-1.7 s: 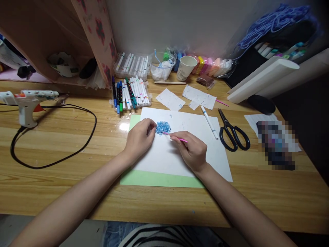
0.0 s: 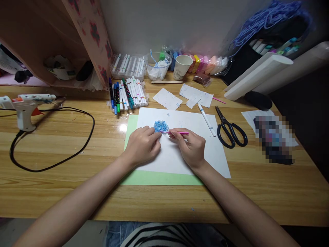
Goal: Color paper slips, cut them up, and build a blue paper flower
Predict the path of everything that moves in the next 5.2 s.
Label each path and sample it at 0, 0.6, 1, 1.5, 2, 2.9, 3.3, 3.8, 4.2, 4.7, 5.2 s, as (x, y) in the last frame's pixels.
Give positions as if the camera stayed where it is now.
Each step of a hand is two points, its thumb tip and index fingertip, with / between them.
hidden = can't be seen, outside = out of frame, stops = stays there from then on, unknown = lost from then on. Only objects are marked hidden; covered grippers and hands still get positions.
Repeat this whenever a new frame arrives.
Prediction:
pink quilling tool: (176, 132) (175, 135) (174, 135) (182, 127) (186, 118) (231, 110) (232, 109) (229, 112) (235, 109) (234, 108) (230, 109)
wide white paper slip: (168, 99) (168, 99) (168, 99) (168, 99) (168, 99) (168, 99) (173, 103) (167, 82) (160, 87) stops
left hand: (157, 139)/(160, 138) (154, 135)/(156, 138) (149, 130)/(153, 133) (155, 135)/(162, 124) (147, 122)/(153, 120) (178, 103)/(180, 104) (185, 120)/(190, 121) (173, 75)/(174, 76) (195, 125)/(194, 121) (183, 89)/(181, 91) (182, 81)/(181, 79)
right hand: (174, 133)/(169, 133) (172, 135)/(167, 135) (170, 136)/(167, 136) (182, 127)/(175, 125) (187, 120)/(180, 118) (233, 106)/(218, 108) (237, 105)/(222, 107) (231, 106)/(216, 108) (237, 104)/(222, 107) (237, 104)/(222, 107) (233, 105)/(218, 107)

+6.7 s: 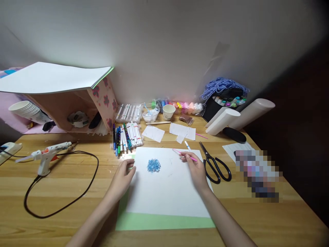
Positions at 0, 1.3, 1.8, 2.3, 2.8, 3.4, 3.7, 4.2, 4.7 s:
white paper sheet with blue paper flower: (168, 180) (169, 179) (168, 178) (153, 160) (139, 126) (163, 147) (162, 162) (178, 188) (163, 183)
pink quilling tool: (185, 156) (165, 155) (173, 151) (208, 152) (223, 157) (240, 166) (236, 158) (238, 163) (200, 151)
left hand: (135, 164)/(134, 160) (141, 164)/(139, 171) (140, 164)/(140, 169) (122, 155)/(123, 154) (107, 126)/(107, 132) (114, 134)/(118, 133) (115, 162)/(118, 162) (129, 164)/(131, 163) (135, 164)/(128, 156)
right hand: (186, 154)/(182, 154) (171, 150)/(166, 156) (181, 145)/(174, 151) (219, 150)/(209, 152) (228, 156)/(217, 152) (237, 159)/(225, 155) (238, 156)/(230, 154) (226, 152)/(221, 153) (197, 157)/(194, 154)

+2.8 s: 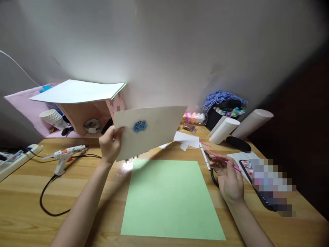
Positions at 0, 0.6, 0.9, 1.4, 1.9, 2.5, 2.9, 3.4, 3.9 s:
white paper sheet with blue paper flower: (148, 130) (168, 149) (168, 165) (184, 193) (168, 190) (168, 186) stops
pink quilling tool: (225, 161) (241, 169) (238, 163) (240, 168) (204, 157) stops
white marker with blue tip: (205, 157) (205, 157) (205, 157) (205, 157) (205, 157) (209, 152) (216, 152) (209, 164) (225, 175)
small white paper slip: (185, 145) (185, 145) (185, 145) (185, 145) (185, 145) (185, 145) (190, 154) (187, 161) (184, 168)
left hand: (122, 130)/(121, 135) (127, 136)/(129, 136) (126, 161)/(128, 163) (137, 165)/(139, 166) (142, 168)/(135, 160) (185, 143)/(182, 144) (187, 155)/(184, 155) (187, 168)/(184, 169) (175, 196)/(175, 199)
right hand: (230, 160)/(220, 157) (238, 162)/(227, 160) (240, 161)/(233, 159) (229, 157)/(225, 158) (202, 164)/(199, 160) (209, 160)/(206, 158) (215, 159)/(213, 157) (209, 160)/(206, 165) (216, 171)/(214, 169)

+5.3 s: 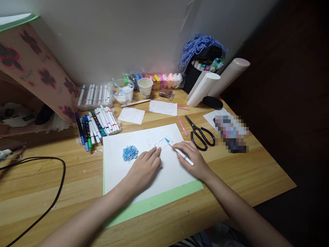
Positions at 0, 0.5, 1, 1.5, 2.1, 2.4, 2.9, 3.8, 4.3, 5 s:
white marker with blue tip: (180, 153) (184, 151) (184, 147) (177, 150) (180, 148) (179, 146) (177, 153) (183, 146) (183, 149) (182, 152)
right hand: (178, 154)/(172, 148) (182, 153)/(175, 147) (183, 150)/(179, 147) (178, 154)/(172, 149) (180, 151)/(175, 146) (179, 148)/(175, 143) (178, 156)/(173, 152) (184, 149)/(180, 144) (185, 152)/(179, 147) (185, 155)/(179, 151)

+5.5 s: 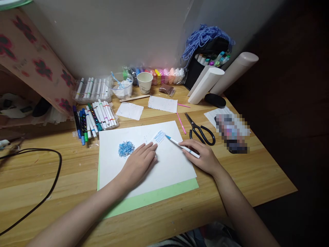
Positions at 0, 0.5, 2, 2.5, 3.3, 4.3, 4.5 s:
white marker with blue tip: (182, 146) (182, 148) (176, 131) (165, 111) (170, 146) (173, 140) (172, 142)
small white paper slip: (159, 137) (160, 137) (159, 135) (158, 135) (155, 150) (155, 146) (155, 146)
left hand: (155, 159)/(155, 158) (155, 159)/(156, 158) (154, 159)/(157, 157) (153, 156)/(155, 153) (153, 159)/(153, 158) (159, 166)/(157, 164) (159, 166)/(157, 164)
right hand: (184, 151)/(178, 146) (185, 152)/(179, 147) (174, 140)/(165, 134) (164, 130)/(161, 128) (166, 157)/(164, 156) (174, 139)/(172, 139) (172, 142)/(170, 142)

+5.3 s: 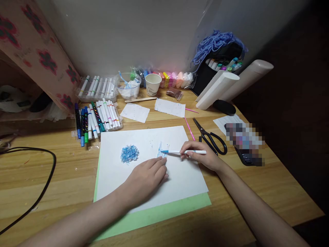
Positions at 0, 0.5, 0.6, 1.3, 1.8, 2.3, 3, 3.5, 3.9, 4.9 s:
white marker with blue tip: (184, 152) (186, 146) (186, 152) (187, 150) (190, 153) (190, 147) (188, 147) (190, 152) (194, 148) (197, 151)
left hand: (167, 175)/(165, 172) (168, 176)/(164, 172) (168, 175)/(164, 172) (167, 174)/(164, 172) (168, 174)/(165, 171) (167, 174)/(165, 172) (167, 174)/(164, 172) (167, 174)/(166, 172) (167, 178)/(168, 175) (162, 170)/(163, 166)
right hand: (184, 151)/(181, 153) (188, 147)/(183, 148) (187, 152)/(183, 154) (189, 151)/(185, 153) (191, 154)/(186, 156) (192, 149)/(186, 151) (190, 149)/(184, 150) (193, 153)/(187, 155) (196, 150)/(191, 152) (204, 150)/(196, 151)

